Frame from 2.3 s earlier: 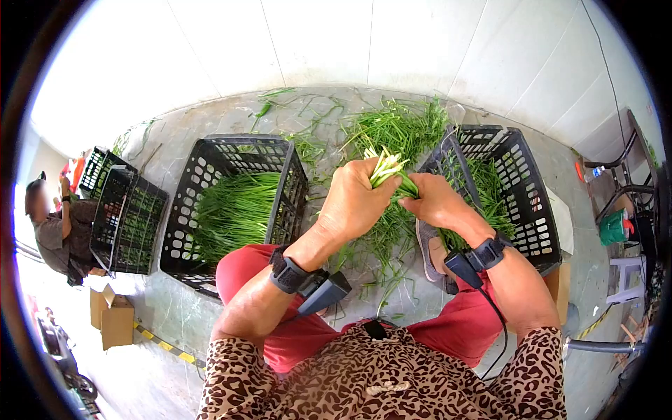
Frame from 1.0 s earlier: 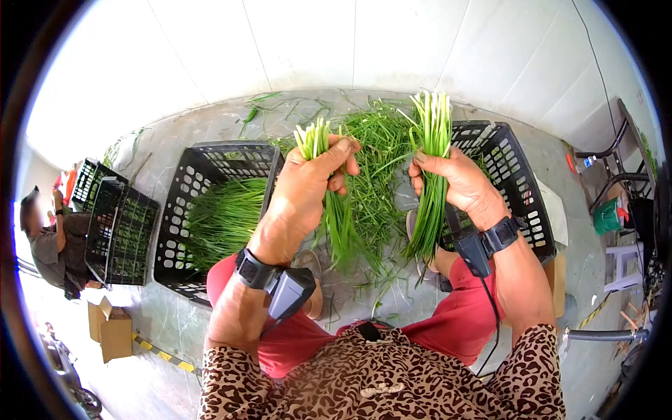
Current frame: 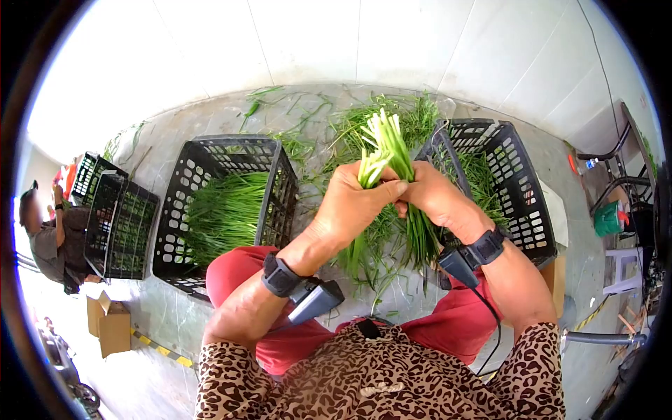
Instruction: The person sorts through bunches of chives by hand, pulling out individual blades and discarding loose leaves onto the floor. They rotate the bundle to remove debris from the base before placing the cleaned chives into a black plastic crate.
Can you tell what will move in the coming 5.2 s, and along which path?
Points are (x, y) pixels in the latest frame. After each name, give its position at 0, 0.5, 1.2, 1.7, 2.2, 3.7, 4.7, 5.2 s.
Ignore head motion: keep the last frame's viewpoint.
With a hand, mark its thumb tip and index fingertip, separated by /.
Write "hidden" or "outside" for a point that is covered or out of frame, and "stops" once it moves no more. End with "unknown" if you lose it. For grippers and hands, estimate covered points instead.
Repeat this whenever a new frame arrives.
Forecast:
bunch of green chives: (362, 205) (372, 195) (358, 202) (336, 180) (305, 169) (355, 196) (326, 175) (291, 153)
bunch of green chives: (411, 187) (400, 191) (405, 186) (411, 180) (456, 170) (408, 189) (421, 177) (453, 169)
left hand: (405, 181)/(404, 183) (392, 179)/(392, 185) (392, 171)/(392, 175) (348, 132)/(345, 140) (286, 103)/(298, 113) (373, 153)/(372, 156) (309, 113)/(323, 124) (236, 106)/(252, 107)
right hand: (385, 187)/(385, 190) (381, 187)/(374, 189) (376, 188)/(373, 184) (385, 179)/(389, 182) (437, 148)/(440, 153) (384, 199)/(386, 203) (397, 180)/(404, 187) (429, 163)/(432, 166)

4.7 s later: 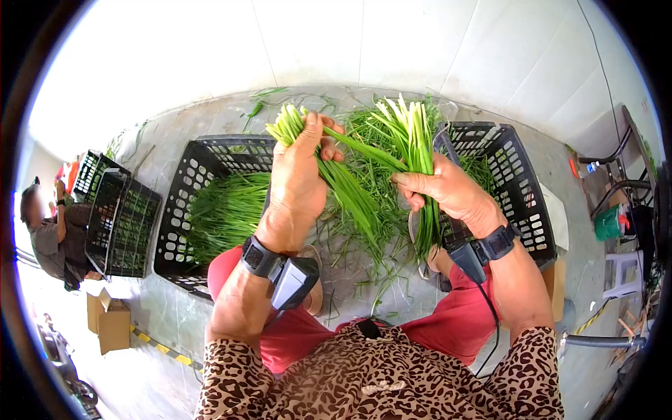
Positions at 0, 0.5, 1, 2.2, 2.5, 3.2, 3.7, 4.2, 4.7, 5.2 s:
bunch of green chives: (330, 173) (296, 152) (297, 166) (357, 195) (356, 196) (350, 192) (353, 191) (356, 194) (334, 178) (277, 148)
bunch of green chives: (422, 176) (454, 170) (469, 165) (401, 184) (400, 187) (406, 180) (404, 184) (402, 186) (405, 184) (465, 169)
left hand: (314, 113)/(327, 124) (242, 105)/(258, 106) (275, 102)/(282, 111) (368, 150)/(368, 152) (375, 153)/(375, 154) (358, 143)/(358, 144) (360, 143)/(360, 148) (366, 147)/(368, 152) (320, 115)/(331, 125) (216, 102)/(226, 103)
right hand: (399, 179)/(406, 187) (430, 163)/(433, 167) (455, 140)/(454, 147) (372, 191)/(370, 185) (375, 198)/(374, 188) (382, 167)/(369, 177) (375, 179)/(365, 181) (373, 183)/(364, 186) (377, 181)/(376, 191) (444, 159)/(449, 167)

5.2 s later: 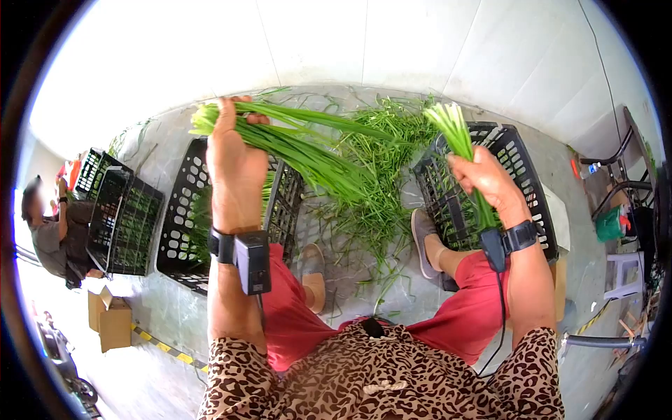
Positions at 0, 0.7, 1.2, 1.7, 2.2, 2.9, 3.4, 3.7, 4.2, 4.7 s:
bunch of green chives: (284, 145) (344, 182) (365, 197) (350, 185) (296, 153) (353, 187) (354, 187) (350, 185) (353, 185) (312, 151)
bunch of green chives: (469, 168) (453, 171) (420, 183) (415, 184) (461, 169) (418, 177) (409, 183) (410, 183) (410, 185) (429, 171)
left hand: (223, 98)/(233, 100) (337, 120)/(344, 134) (377, 152)/(375, 161) (353, 133)/(354, 138) (251, 99)/(265, 101) (365, 131)/(363, 135) (365, 136)/(361, 143) (358, 131)/(359, 138) (366, 135)/(362, 140) (277, 94)/(293, 98)
right hand: (449, 157)/(454, 166) (435, 160)/(432, 170) (401, 186)/(396, 196) (397, 186)/(395, 195) (455, 132)/(451, 141) (397, 171)/(392, 184) (387, 184)/(383, 193) (389, 182)/(384, 193) (385, 184)/(384, 194) (405, 166)/(405, 180)

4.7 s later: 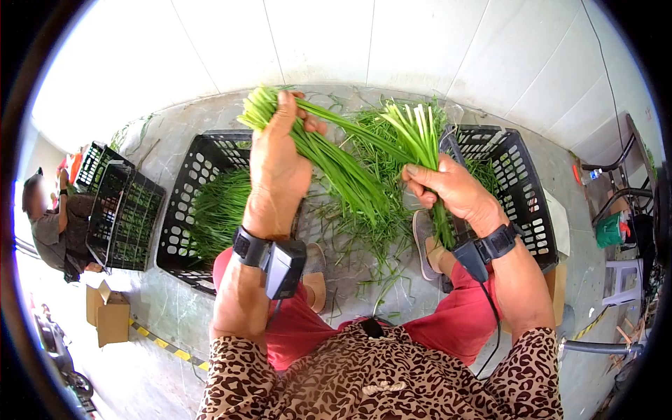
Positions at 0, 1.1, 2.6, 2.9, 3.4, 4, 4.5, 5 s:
bunch of green chives: (317, 150) (361, 181) (358, 181) (359, 180) (358, 179) (357, 182) (356, 181) (330, 164)
bunch of green chives: (432, 173) (414, 178) (411, 174) (413, 172) (426, 168) (417, 174) stops
left hand: (284, 93)/(299, 97) (363, 130)/(370, 136) (369, 131)/(367, 132) (370, 131)/(369, 134) (362, 126)/(362, 137) (368, 132)/(366, 133) (373, 134)/(369, 135) (313, 101)/(316, 105)
right hand: (408, 168)/(407, 182) (384, 184)/(381, 171) (382, 180)/(385, 176) (383, 178)/(388, 174) (399, 166)/(397, 166) (396, 163)/(387, 179) (391, 165)/(386, 178) (394, 168)/(392, 183)

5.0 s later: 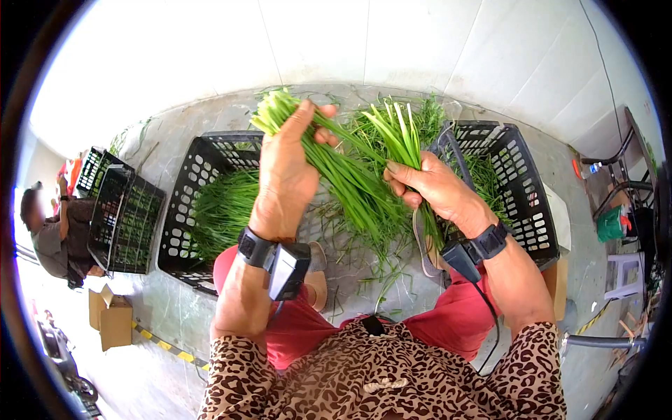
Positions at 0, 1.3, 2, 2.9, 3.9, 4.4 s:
bunch of green chives: (327, 163) (362, 192) (335, 165) (332, 166) (358, 186) (360, 185)
bunch of green chives: (415, 173) (413, 180) (425, 173) (455, 164) (413, 181) (410, 182)
left hand: (308, 101)/(311, 105) (382, 147)/(373, 154) (324, 109)/(330, 112) (328, 118)/(330, 121) (373, 145)/(366, 153) (380, 147)/(373, 146)
right hand: (390, 165)/(388, 180) (388, 180)/(391, 191) (401, 169)/(404, 178) (439, 140)/(435, 152) (386, 180)/(385, 193) (386, 180)/(375, 185)

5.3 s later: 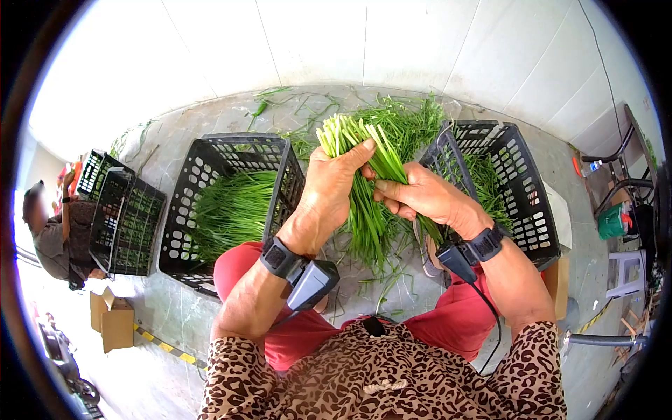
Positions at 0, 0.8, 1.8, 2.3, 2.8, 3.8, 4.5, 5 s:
bunch of green chives: (359, 188) (354, 181) (322, 163) (354, 190) (351, 186) (333, 170) (351, 184) (342, 174)
bunch of green chives: (403, 185) (403, 184) (452, 168) (419, 181) (411, 185) (455, 160) (410, 180) (418, 176)
left hand: (372, 144)/(370, 147) (365, 137)/(360, 138) (317, 109)/(317, 108) (372, 142)/(368, 144) (370, 136)/(365, 141) (333, 112)/(328, 119) (364, 135)/(357, 137) (347, 127)/(348, 130)
right hand: (377, 186)/(365, 183) (377, 183)/(368, 188) (430, 153)/(429, 166) (395, 185)/(396, 199) (386, 188)/(386, 203) (435, 134)/(427, 143) (383, 175)/(382, 189) (394, 170)/(391, 179)

